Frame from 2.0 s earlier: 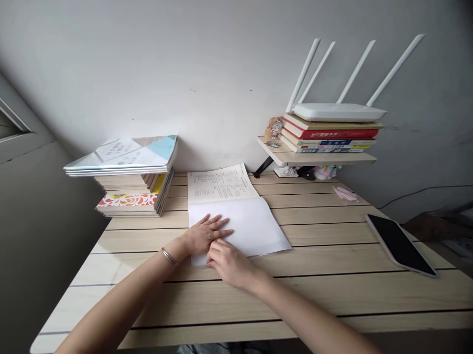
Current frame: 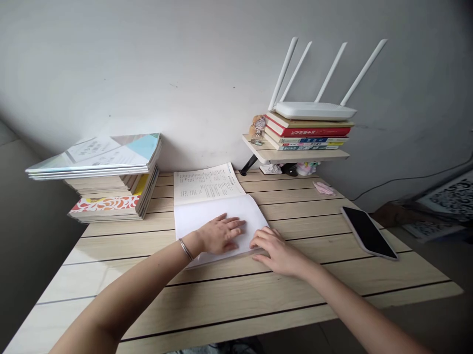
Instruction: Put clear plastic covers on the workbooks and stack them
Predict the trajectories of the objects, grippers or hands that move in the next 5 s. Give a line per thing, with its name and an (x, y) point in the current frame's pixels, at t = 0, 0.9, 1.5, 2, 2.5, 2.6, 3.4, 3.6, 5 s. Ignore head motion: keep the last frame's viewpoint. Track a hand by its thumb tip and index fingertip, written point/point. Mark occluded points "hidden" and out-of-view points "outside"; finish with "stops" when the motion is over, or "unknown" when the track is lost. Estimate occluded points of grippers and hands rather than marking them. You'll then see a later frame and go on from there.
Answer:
left hand: (235, 248)/(244, 236) (210, 244)/(209, 256) (181, 269)/(179, 278) (178, 264)/(176, 274) (178, 266)/(175, 276) (177, 266)/(175, 275) (200, 272)/(218, 261) (209, 279)/(220, 259) (182, 306)/(190, 269)
right hand: (255, 255)/(251, 251) (269, 245)/(272, 253) (269, 244)/(274, 252) (268, 241)/(274, 250) (267, 241)/(275, 250) (267, 241)/(275, 251) (269, 240)/(271, 241) (269, 243)/(259, 240) (261, 263)/(267, 238)

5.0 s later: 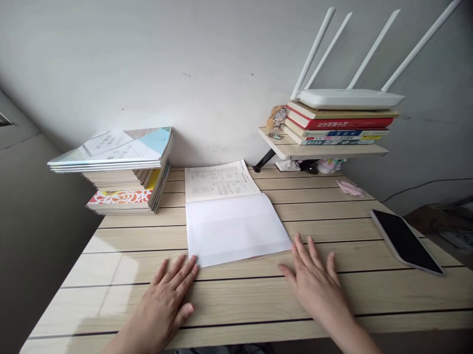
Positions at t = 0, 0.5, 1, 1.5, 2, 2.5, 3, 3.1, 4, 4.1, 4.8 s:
left hand: (193, 303)/(202, 267) (192, 301)/(201, 269) (191, 274)/(199, 265) (185, 264)/(196, 254) (200, 267)/(201, 250) (190, 251)/(203, 237) (170, 190)/(168, 182) (180, 190)/(170, 177) (215, 214)/(211, 199) (219, 215)/(215, 199) (209, 207)/(207, 193)
right hand: (276, 265)/(282, 240) (232, 289)/(230, 256) (300, 257)/(300, 237) (287, 249)/(272, 237) (291, 242)/(273, 237) (307, 216)/(288, 212) (285, 177)/(277, 177) (271, 174)/(266, 172) (236, 203)/(235, 193) (227, 213)/(225, 199) (242, 209)/(244, 196)

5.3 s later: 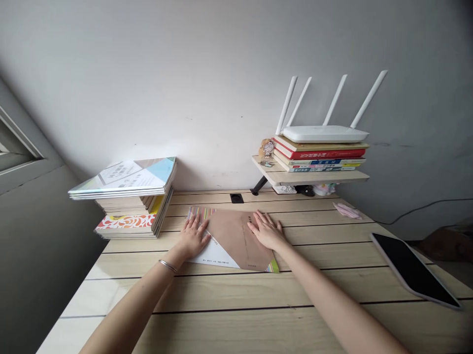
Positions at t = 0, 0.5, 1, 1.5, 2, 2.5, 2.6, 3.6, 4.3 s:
tan and white workbook in a clear plastic cover: (228, 237) (222, 236) (226, 236) (226, 234) (252, 201) (227, 231) stops
left hand: (209, 234)/(207, 220) (210, 222)/(200, 210) (215, 242)/(214, 232) (216, 257)/(223, 248) (201, 204)/(199, 211) (198, 223)/(200, 219) (196, 224)/(199, 218) (219, 273)/(221, 247) (204, 267)/(205, 268)
right hand: (250, 222)/(255, 213) (223, 222)/(230, 211) (244, 218)/(246, 210) (264, 256)/(254, 241) (287, 217)/(274, 207) (240, 213)/(242, 217) (240, 215)/(241, 217) (249, 266)/(242, 254) (227, 269)/(223, 263)

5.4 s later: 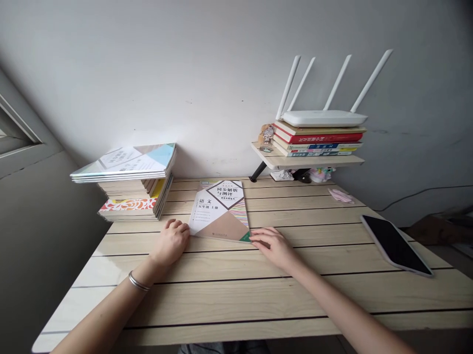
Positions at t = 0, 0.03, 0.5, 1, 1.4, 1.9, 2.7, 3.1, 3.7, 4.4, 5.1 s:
left hand: (190, 235)/(192, 239) (190, 233)/(192, 237) (233, 237)/(231, 235) (233, 234)/(232, 235) (235, 235)/(233, 235) (234, 231)/(233, 233) (232, 229)/(233, 234) (233, 229)/(233, 234) (234, 233)/(233, 235) (234, 231)/(233, 234) (235, 225)/(233, 232)
right hand: (254, 240)/(248, 240) (253, 240)/(247, 239) (249, 233)/(249, 236) (246, 234)/(246, 238) (246, 234)/(247, 238) (252, 233)/(244, 236) (254, 234)/(246, 238) (251, 233)/(243, 235) (253, 236)/(248, 241) (247, 235)/(244, 240) (246, 222)/(242, 220)

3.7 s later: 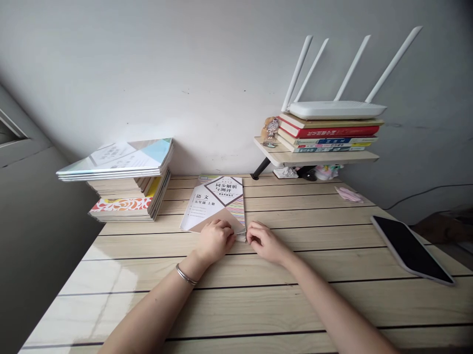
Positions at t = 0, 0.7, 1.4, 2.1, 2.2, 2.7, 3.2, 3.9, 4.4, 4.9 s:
left hand: (234, 235)/(234, 237) (235, 233)/(233, 236) (235, 227)/(233, 234) (236, 226)/(235, 234) (237, 226)/(234, 235) (235, 225)/(233, 234) (235, 227)/(234, 233) (236, 227)/(234, 234) (236, 230)/(236, 233) (235, 224)/(233, 234)
right hand: (254, 238)/(249, 244) (249, 237)/(245, 243) (247, 224)/(243, 222) (241, 221)/(238, 222) (238, 223)/(238, 224) (251, 234)/(246, 238) (255, 239)/(248, 244) (249, 234)/(248, 238) (246, 228)/(245, 234) (244, 223)/(245, 227)

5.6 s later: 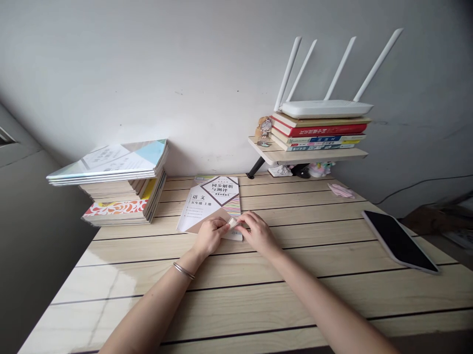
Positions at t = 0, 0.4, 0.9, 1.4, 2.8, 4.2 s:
left hand: (231, 224)/(229, 235) (230, 224)/(229, 234) (231, 226)/(230, 235) (233, 227)/(232, 234) (232, 229)/(232, 235) (235, 234)/(233, 232)

